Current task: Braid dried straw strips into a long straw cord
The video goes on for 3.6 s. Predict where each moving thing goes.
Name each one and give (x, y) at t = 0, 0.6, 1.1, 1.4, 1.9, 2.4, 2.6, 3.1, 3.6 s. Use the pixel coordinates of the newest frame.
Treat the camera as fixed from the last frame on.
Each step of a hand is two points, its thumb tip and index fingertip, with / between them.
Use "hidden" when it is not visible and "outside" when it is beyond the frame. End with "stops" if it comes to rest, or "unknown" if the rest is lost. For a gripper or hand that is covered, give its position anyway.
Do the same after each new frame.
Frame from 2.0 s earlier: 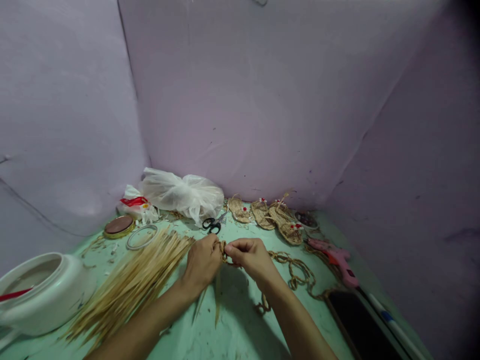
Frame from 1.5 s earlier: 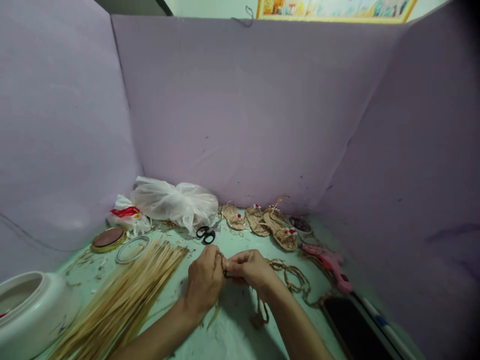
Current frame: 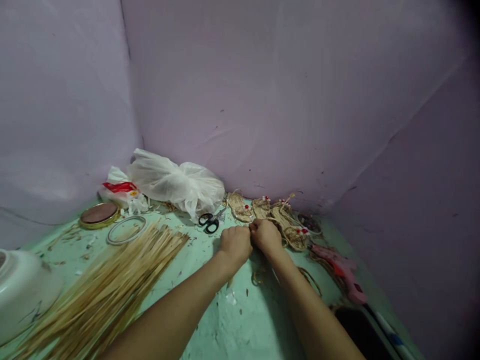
braided straw cord: (251, 231) (251, 237) (250, 240) (250, 241) (250, 243) (259, 239) (250, 236) stops
right hand: (252, 226)/(252, 231) (257, 242)/(255, 244) (256, 258)/(252, 260) (255, 265)/(250, 261) (262, 279)/(257, 269) (328, 251)/(333, 253) (296, 251)/(281, 235) (249, 240)/(249, 239) (248, 240)/(248, 243)

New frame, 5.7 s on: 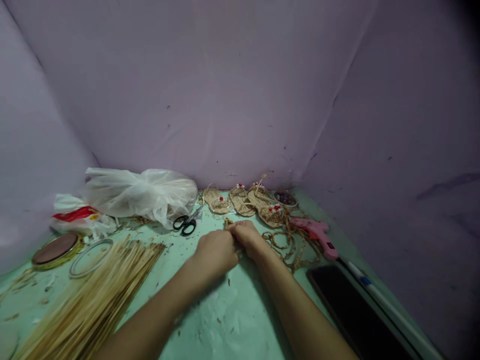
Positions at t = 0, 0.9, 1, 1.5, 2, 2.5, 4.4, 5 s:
left hand: (231, 243)/(227, 246) (229, 234)/(227, 236) (230, 235)/(227, 236) (226, 233)/(222, 233) (223, 237)/(222, 240) (227, 244)/(227, 245) (221, 242)/(223, 243) (179, 219)/(179, 221)

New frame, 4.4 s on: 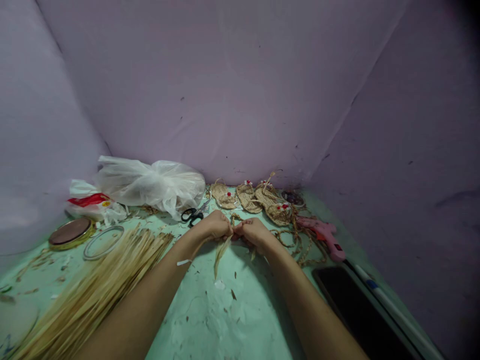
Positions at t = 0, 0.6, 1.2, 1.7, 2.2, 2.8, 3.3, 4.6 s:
left hand: (228, 235)/(230, 237) (189, 210)/(188, 213) (226, 235)/(225, 238) (230, 227)/(233, 229) unknown
right hand: (234, 232)/(235, 236) (236, 232)/(238, 236) (236, 234)/(235, 235) (236, 234)/(238, 234) (240, 238)/(238, 239) (243, 232)/(242, 232) (235, 237)/(238, 238) (238, 243)/(236, 244)

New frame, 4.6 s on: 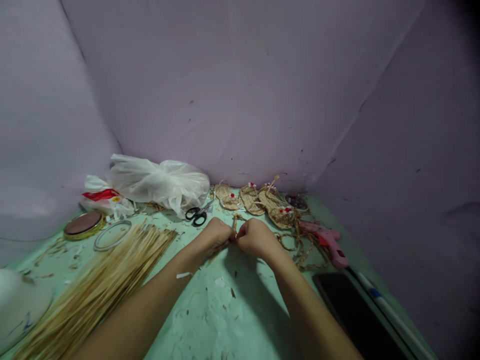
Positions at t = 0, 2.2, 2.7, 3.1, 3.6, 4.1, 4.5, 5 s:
long dried straw strip: hidden (124, 245) (160, 269) (154, 266) (272, 274) (262, 272) (258, 265) (259, 270)
right hand: (239, 243)/(238, 244) (147, 200)/(139, 210) (181, 241)/(186, 245) (174, 218)/(177, 221) (247, 233)/(243, 230) (238, 241)/(235, 244) (238, 240)/(238, 248) (237, 242)/(237, 249)

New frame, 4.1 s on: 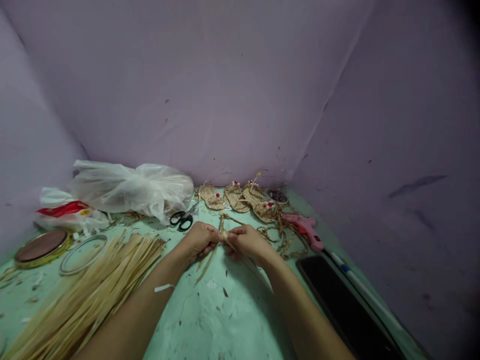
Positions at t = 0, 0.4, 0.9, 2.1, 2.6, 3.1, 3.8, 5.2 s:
long dried straw strip: (251, 268) (247, 261) (249, 266) (255, 284) (255, 291) (259, 297) (261, 295) (235, 289)
left hand: (222, 238)/(221, 241) (223, 239)/(220, 242) (221, 240)/(222, 241) (221, 241)/(224, 242) (216, 249)/(216, 252) unknown

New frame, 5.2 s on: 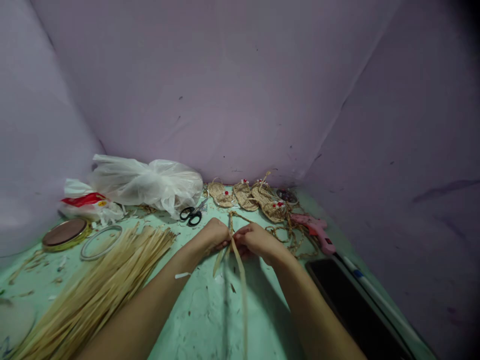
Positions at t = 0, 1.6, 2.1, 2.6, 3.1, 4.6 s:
long dried straw strip: (243, 285) (196, 295) (196, 300) (197, 300) (194, 300) (223, 303)
left hand: (231, 240)/(230, 242) (235, 245)/(236, 245) (233, 241)/(234, 244) (234, 241)/(234, 244) (230, 242)/(233, 244) (230, 253)/(232, 255)
right hand: (234, 241)/(232, 247) (240, 243)/(235, 241) (235, 242)/(234, 244) (243, 241)/(242, 243) (237, 247)/(238, 251) (237, 240)/(236, 240)

